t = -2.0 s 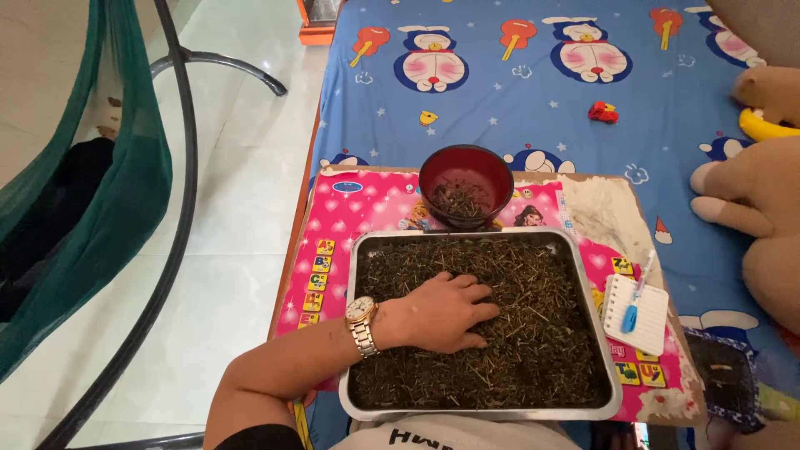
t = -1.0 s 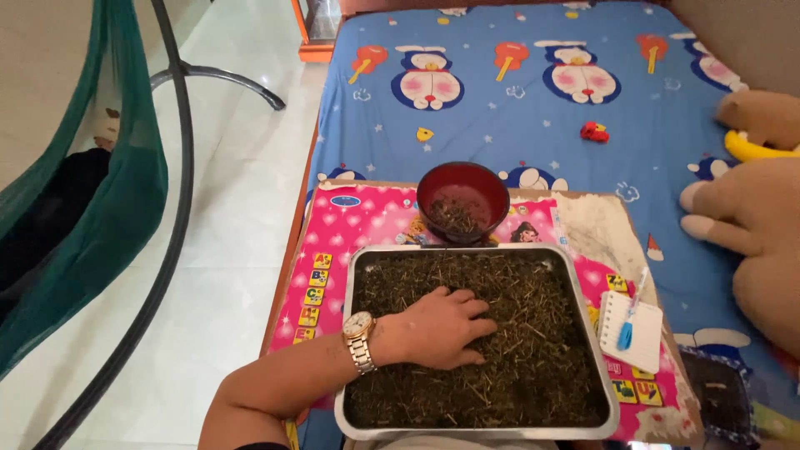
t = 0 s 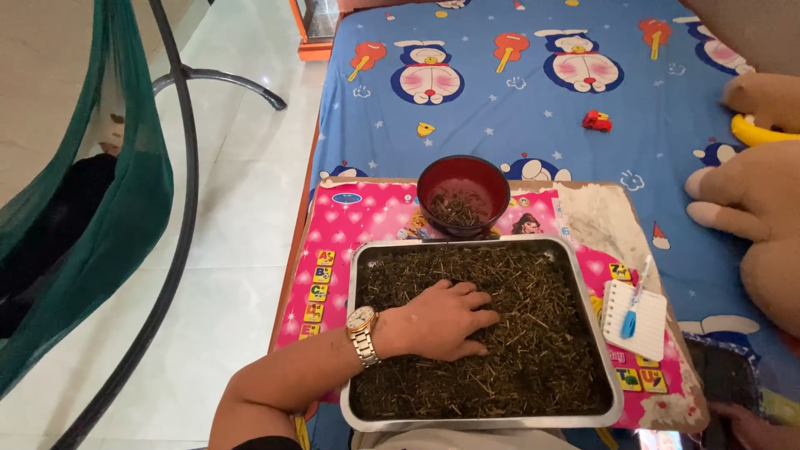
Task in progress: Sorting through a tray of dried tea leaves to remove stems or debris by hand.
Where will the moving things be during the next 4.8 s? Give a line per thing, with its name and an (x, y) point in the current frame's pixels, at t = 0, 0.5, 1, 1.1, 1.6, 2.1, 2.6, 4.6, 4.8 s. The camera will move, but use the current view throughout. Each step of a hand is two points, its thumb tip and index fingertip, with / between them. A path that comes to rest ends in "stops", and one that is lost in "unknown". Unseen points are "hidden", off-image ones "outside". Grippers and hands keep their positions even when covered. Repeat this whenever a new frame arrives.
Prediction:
left hand: (486, 352)/(495, 318) (486, 351)/(496, 315) (477, 355)/(491, 317) (479, 355)/(493, 316) (481, 339)/(488, 312) (476, 324)/(468, 317) (468, 332)/(464, 326) (467, 337)/(463, 320) (464, 330)/(465, 321)

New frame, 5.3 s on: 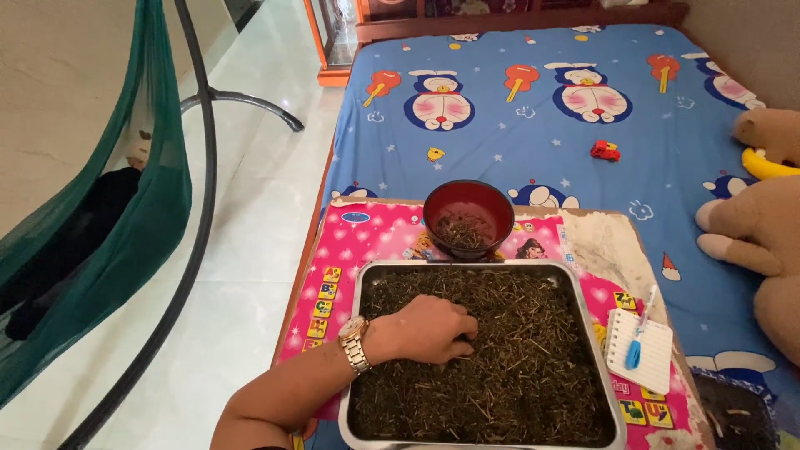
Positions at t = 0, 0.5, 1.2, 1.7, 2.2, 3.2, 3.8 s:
pinch of dried tea stems: hidden hidden hidden (488, 339) (490, 259) hidden hidden
left hand: (469, 350)/(468, 339) (472, 354)/(465, 339) (480, 348)/(482, 322) (479, 345)/(474, 343) (489, 274)/(485, 262) (484, 355)/(481, 337) (485, 355)/(481, 351)

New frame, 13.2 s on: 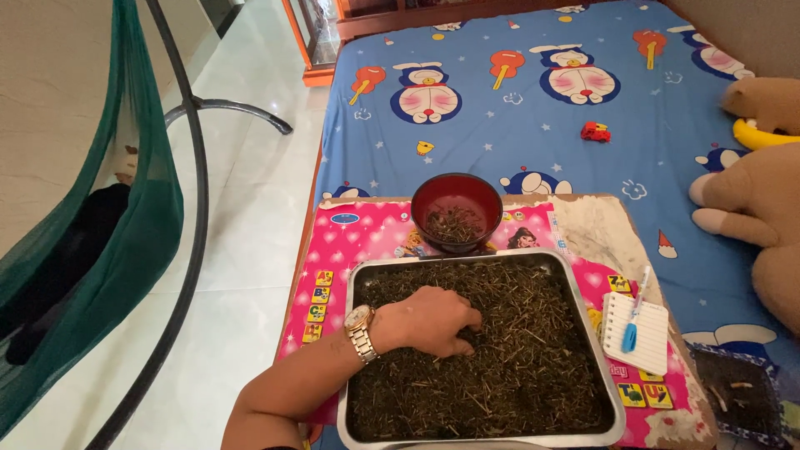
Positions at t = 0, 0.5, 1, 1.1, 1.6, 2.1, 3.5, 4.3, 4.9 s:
left hand: (470, 351)/(473, 330) (470, 355)/(471, 328) (463, 336)/(456, 330) (462, 339)/(457, 331) (463, 336)/(452, 334) (457, 335)/(453, 335) (431, 368)/(450, 317) (456, 313)/(454, 308) (461, 327)/(450, 322)

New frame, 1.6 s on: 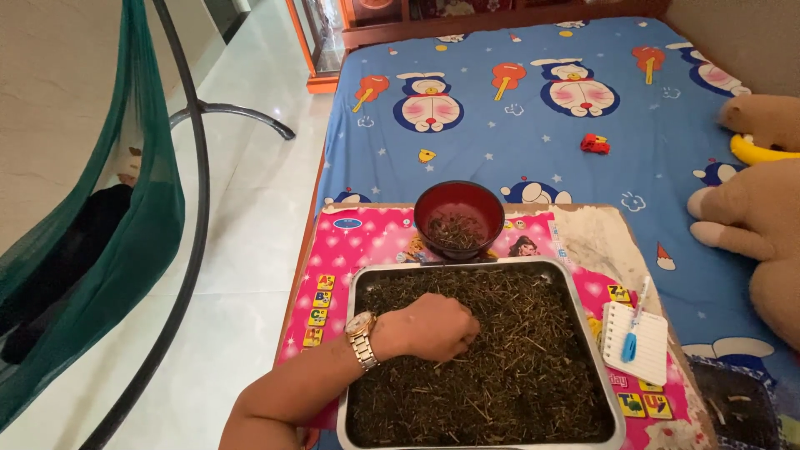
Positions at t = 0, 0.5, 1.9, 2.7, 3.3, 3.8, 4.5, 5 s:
pinch of dried tea stems: hidden hidden hidden hidden (483, 307) (489, 302) (454, 245) hidden
left hand: (465, 344)/(455, 342) (459, 343)/(456, 343) (434, 375)/(454, 324) (460, 321)/(458, 316) (465, 335)/(453, 329) (487, 303)/(482, 299) (455, 261)/(454, 242) (469, 331)/(462, 316)
right hand: (729, 273)/(695, 227) (714, 241)/(689, 216) (511, 392)/(492, 320) (488, 326)/(490, 316) (490, 307)/(489, 304) (488, 304)/(490, 301) (482, 366)/(480, 332) (482, 316)/(486, 314)

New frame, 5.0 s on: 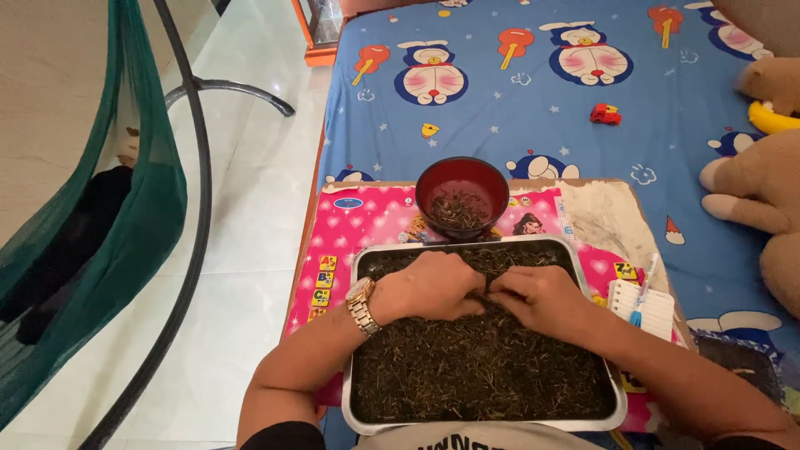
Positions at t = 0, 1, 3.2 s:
left hand: (477, 312)/(470, 297) (465, 316)/(458, 308) (475, 330)/(468, 320)
right hand: (490, 297)/(494, 295) (494, 311)/(495, 305) (707, 201)/(716, 190)

